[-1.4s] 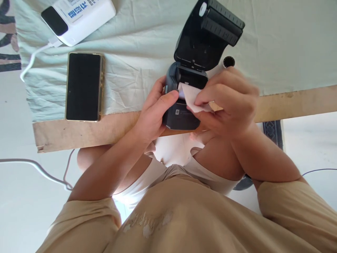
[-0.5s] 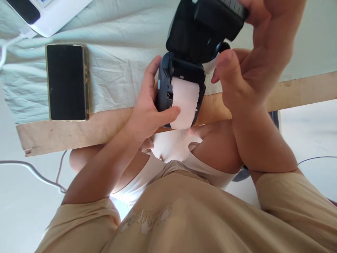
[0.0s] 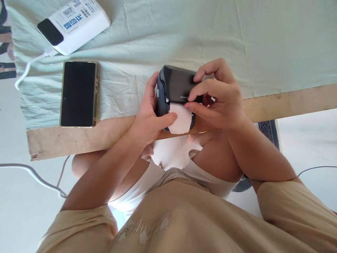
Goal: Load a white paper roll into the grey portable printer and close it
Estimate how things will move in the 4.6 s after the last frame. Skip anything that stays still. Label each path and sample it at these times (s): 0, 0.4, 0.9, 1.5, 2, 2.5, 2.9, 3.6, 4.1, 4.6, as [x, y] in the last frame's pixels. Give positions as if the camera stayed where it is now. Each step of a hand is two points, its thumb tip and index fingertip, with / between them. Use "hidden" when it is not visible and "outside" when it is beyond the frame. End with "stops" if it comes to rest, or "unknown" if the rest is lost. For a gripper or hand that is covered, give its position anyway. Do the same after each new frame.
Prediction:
white paper roll with narrow core: [180, 116] [180, 121] [176, 126] [176, 126] [176, 126] [177, 125] [177, 122] [180, 103] [185, 104] [265, 65]
left hand: [180, 114]/[163, 75] [174, 105]/[165, 78] [173, 95]/[173, 96] [171, 95]/[173, 96] [173, 95]/[174, 93] [175, 97]/[173, 93] [155, 81]/[171, 91] [174, 96]/[176, 91] [173, 93]/[178, 91] [170, 87]/[176, 91]
right hand: [186, 103]/[188, 103] [184, 108]/[183, 95] [186, 116]/[183, 75] [185, 115]/[182, 75] [184, 116]/[182, 74] [183, 115]/[182, 74] [182, 110]/[183, 78] [215, 78]/[227, 80] [187, 104]/[182, 100] [298, 66]/[243, 54]

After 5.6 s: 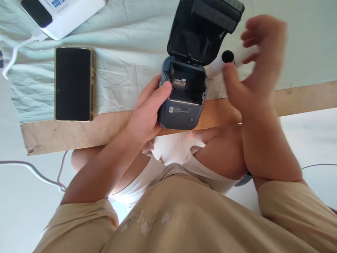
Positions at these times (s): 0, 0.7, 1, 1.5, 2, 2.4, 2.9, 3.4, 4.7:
white paper roll with wide core: [220, 64] [252, 46] [197, 78] [182, 95] [185, 100] [182, 108] [179, 120] stops
left hand: [169, 78]/[179, 84] [171, 78]/[179, 83] [173, 79]/[179, 82] [170, 79]/[174, 82] [187, 108]/[167, 61] [185, 108]/[165, 62] [180, 86]/[179, 88] [177, 87]/[177, 88] [155, 75]/[172, 88]
right hand: [225, 72]/[237, 31] [237, 54]/[252, 17] [190, 91]/[199, 86] [181, 108]/[188, 113] [233, 54]/outside [191, 96]/[196, 88] [187, 111]/[185, 58] [185, 110]/[188, 61] [187, 106]/[186, 69]

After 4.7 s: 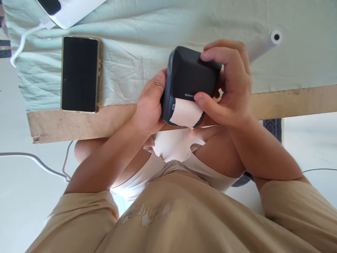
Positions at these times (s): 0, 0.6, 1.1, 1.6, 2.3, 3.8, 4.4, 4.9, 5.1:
white paper roll with narrow core: [265, 44] [265, 44] [265, 44] [265, 44] [265, 44] [210, 68] [191, 80] [186, 92] [191, 92]
white paper roll with wide core: [187, 112] [194, 88] [195, 93] [297, 35] [227, 58] hidden hidden [231, 61] [231, 61]
left hand: [164, 68]/[180, 81] [180, 66]/[188, 77] [185, 71]/[193, 73] [173, 67]/[184, 79] [168, 68]/[182, 76] [182, 68]/[186, 75] [180, 77]/[183, 73] [188, 85]/[182, 74] [187, 93]/[184, 77]
right hand: [195, 100]/[196, 62] [247, 45]/[261, 80] [199, 91]/[197, 89] [307, 22]/[260, 35] [220, 75]/[230, 52] [203, 89]/[209, 64] [196, 86]/[199, 90] [192, 114]/[191, 103] [228, 63]/[235, 20]

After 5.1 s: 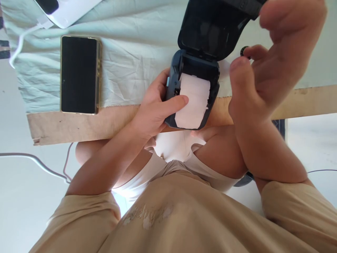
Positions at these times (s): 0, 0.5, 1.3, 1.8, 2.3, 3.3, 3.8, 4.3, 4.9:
white paper roll with narrow core: [193, 93] [190, 107] [191, 113] [195, 113] [187, 112] [189, 114] [190, 115] [198, 93] [314, 62]
left hand: [189, 94]/[186, 77] [191, 96]/[182, 86] [186, 75]/[179, 63] [195, 79]/[183, 63] [176, 68]/[180, 68] [166, 61]/[184, 71] [171, 66]/[189, 77] [190, 81]/[194, 72] [185, 79]/[187, 72]
right hand: [233, 62]/[243, 15] [207, 89]/[207, 85] [203, 93]/[202, 72] [203, 94]/[201, 83] [265, 55]/[272, 32] [259, 50]/[277, 6] [201, 103]/[209, 64] [210, 80]/[205, 76] [333, 43]/[296, 3]

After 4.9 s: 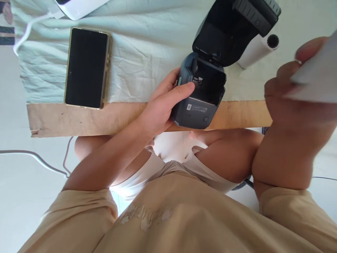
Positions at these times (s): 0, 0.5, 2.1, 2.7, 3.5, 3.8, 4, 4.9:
white paper roll with narrow core: [319, 74] hidden hidden [303, 54] stops
white paper roll with wide core: [258, 50] [258, 50] [259, 51] [250, 61] [227, 71] [219, 75] [216, 72] [201, 94]
left hand: [196, 80]/[198, 74] [199, 78]/[202, 75] [196, 83]/[197, 72] [197, 82]/[198, 75] [195, 83]/[198, 74] [199, 81]/[198, 72] [197, 80]/[198, 70] [203, 95]/[196, 77]

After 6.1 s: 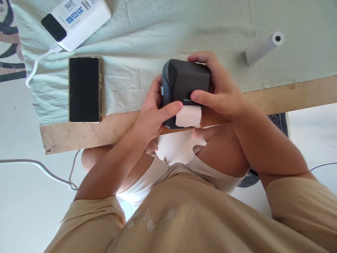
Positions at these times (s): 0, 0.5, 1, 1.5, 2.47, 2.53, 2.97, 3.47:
white paper roll with wide core: [188, 116] [190, 113] [181, 114] [190, 95] [257, 47] [250, 53] [224, 61] [222, 65]
left hand: [184, 101]/[175, 82] [167, 74]/[180, 82] [160, 76]/[174, 86] [176, 81]/[182, 90] [171, 78]/[179, 86] [171, 78]/[179, 86] [171, 78]/[179, 84] [173, 80]/[180, 85]
right hand: [189, 101]/[187, 64] [187, 97]/[186, 65] [190, 108]/[186, 69] [225, 53]/[228, 64] [256, 47]/[241, 47] [247, 48]/[240, 49] [213, 77]/[222, 51] [251, 57]/[262, 23]

